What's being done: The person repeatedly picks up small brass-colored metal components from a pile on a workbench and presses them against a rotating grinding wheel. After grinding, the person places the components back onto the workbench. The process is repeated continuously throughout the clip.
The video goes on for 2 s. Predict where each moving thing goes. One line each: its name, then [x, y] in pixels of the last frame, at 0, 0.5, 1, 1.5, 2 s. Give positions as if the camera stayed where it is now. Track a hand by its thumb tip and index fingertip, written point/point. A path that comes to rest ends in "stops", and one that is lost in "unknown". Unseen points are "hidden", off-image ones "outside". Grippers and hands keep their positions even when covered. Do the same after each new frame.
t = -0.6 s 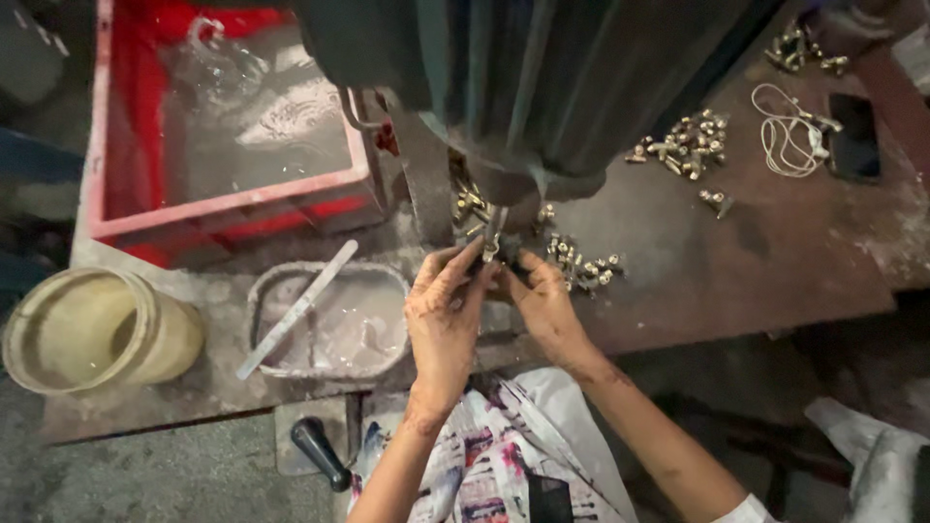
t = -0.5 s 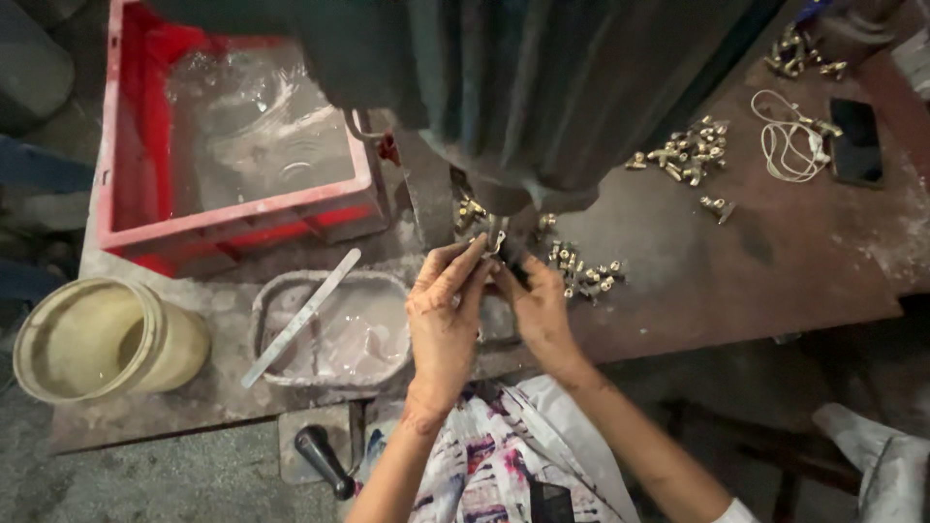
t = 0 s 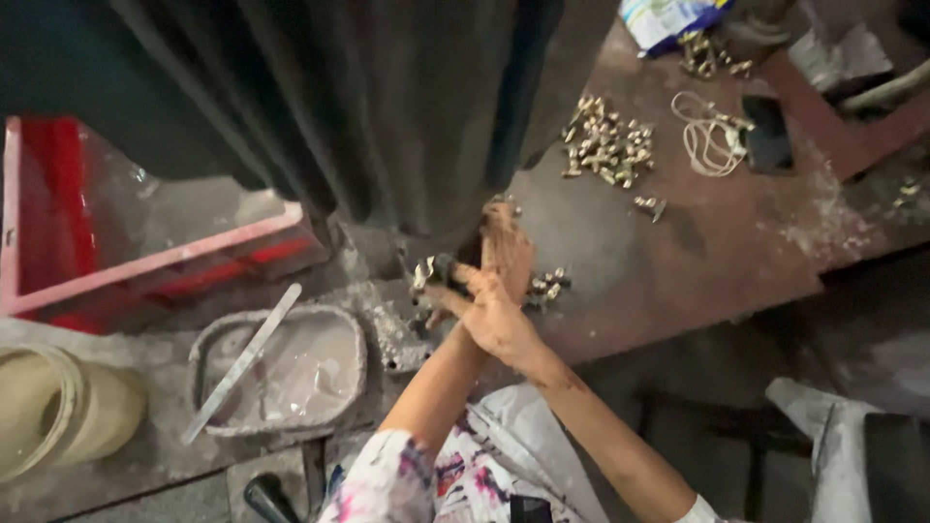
small brass valve fitting: [503, 206] [507, 367] [433, 299] [437, 335] [437, 335]
left hand: [510, 250]/[506, 228] [494, 377]/[499, 359] [435, 359]/[435, 320] [504, 349]/[502, 340] [324, 389]/[326, 373]

